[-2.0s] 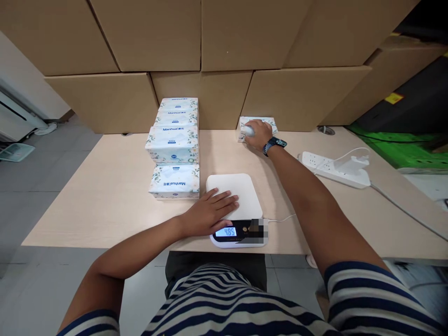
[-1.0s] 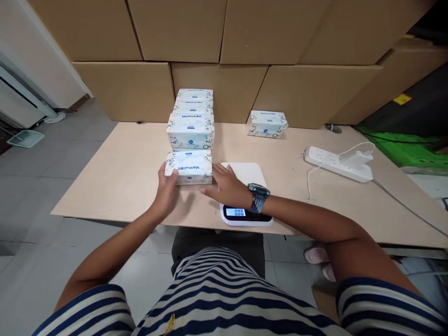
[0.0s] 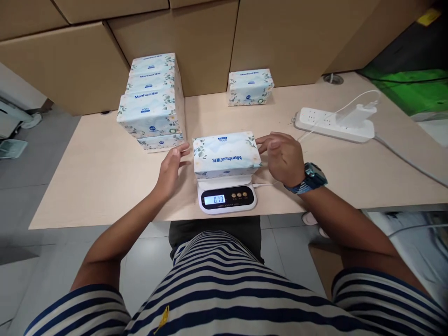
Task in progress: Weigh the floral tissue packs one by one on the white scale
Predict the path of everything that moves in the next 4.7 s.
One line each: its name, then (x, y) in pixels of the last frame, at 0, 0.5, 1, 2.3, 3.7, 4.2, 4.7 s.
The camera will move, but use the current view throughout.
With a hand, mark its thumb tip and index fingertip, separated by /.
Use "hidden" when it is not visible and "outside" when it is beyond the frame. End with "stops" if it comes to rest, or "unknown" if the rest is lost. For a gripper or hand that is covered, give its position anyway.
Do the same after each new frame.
floral tissue pack: (226, 154) (229, 152) (232, 152) hidden (225, 154) (243, 106) (259, 62)
left hand: (176, 147)/(192, 144) (193, 185)/(199, 140) (203, 187)/(199, 141) (179, 174)/(185, 134) unknown

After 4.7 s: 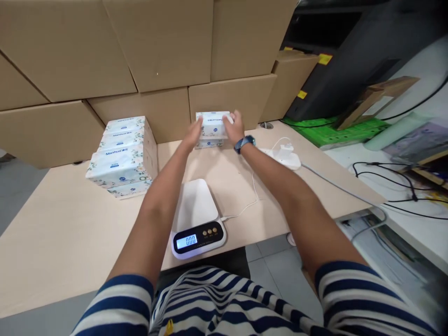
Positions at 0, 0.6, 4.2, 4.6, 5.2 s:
floral tissue pack: (118, 170) (118, 170) (198, 196) stops
left hand: (205, 114)/(207, 114) (194, 133)/(197, 127) unknown
right hand: (221, 112)/(228, 102) (216, 134)/(227, 115) (224, 191)/(210, 170) stops

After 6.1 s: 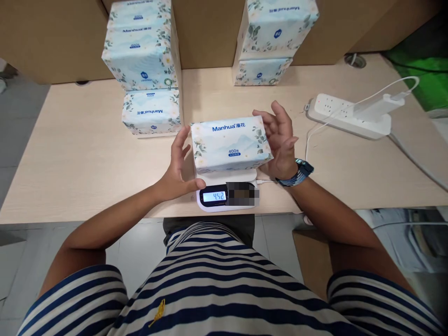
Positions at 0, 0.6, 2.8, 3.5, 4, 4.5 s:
floral tissue pack: (230, 146) (226, 149) (256, 85) (255, 82) (262, 82) (262, 82)
floral tissue pack: (152, 112) (152, 112) (152, 112) (152, 112) (152, 112) (135, 105)
left hand: (202, 193)/(185, 128) (207, 182)/(188, 124) unknown
right hand: (263, 156)/(268, 99) (237, 179)/(260, 104) (259, 101)/(251, 97) (259, 96)/(252, 89) (244, 80)/(259, 58) (158, 104)/(160, 93)

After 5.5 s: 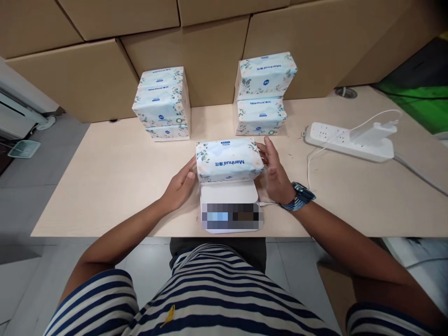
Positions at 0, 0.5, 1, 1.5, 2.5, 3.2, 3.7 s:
left hand: (195, 175)/(201, 156) (199, 181)/(202, 163) (195, 180)/(202, 167) (202, 186)/(203, 167) (200, 195)/(191, 148) stops
right hand: (271, 172)/(264, 135) (278, 171)/(257, 141) (291, 166)/(259, 143) (280, 166)/(255, 141) (254, 181)/(249, 154) (259, 186)/(248, 157) unknown

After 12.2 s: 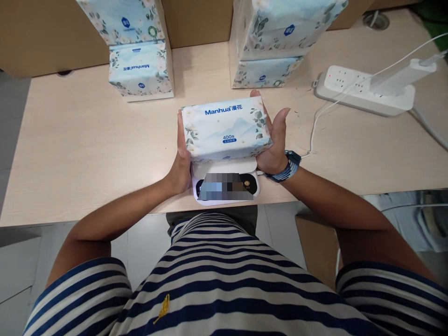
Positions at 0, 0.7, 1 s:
right hand: (288, 107)/(241, 89) (298, 101)/(255, 80) (312, 101)/(261, 76)

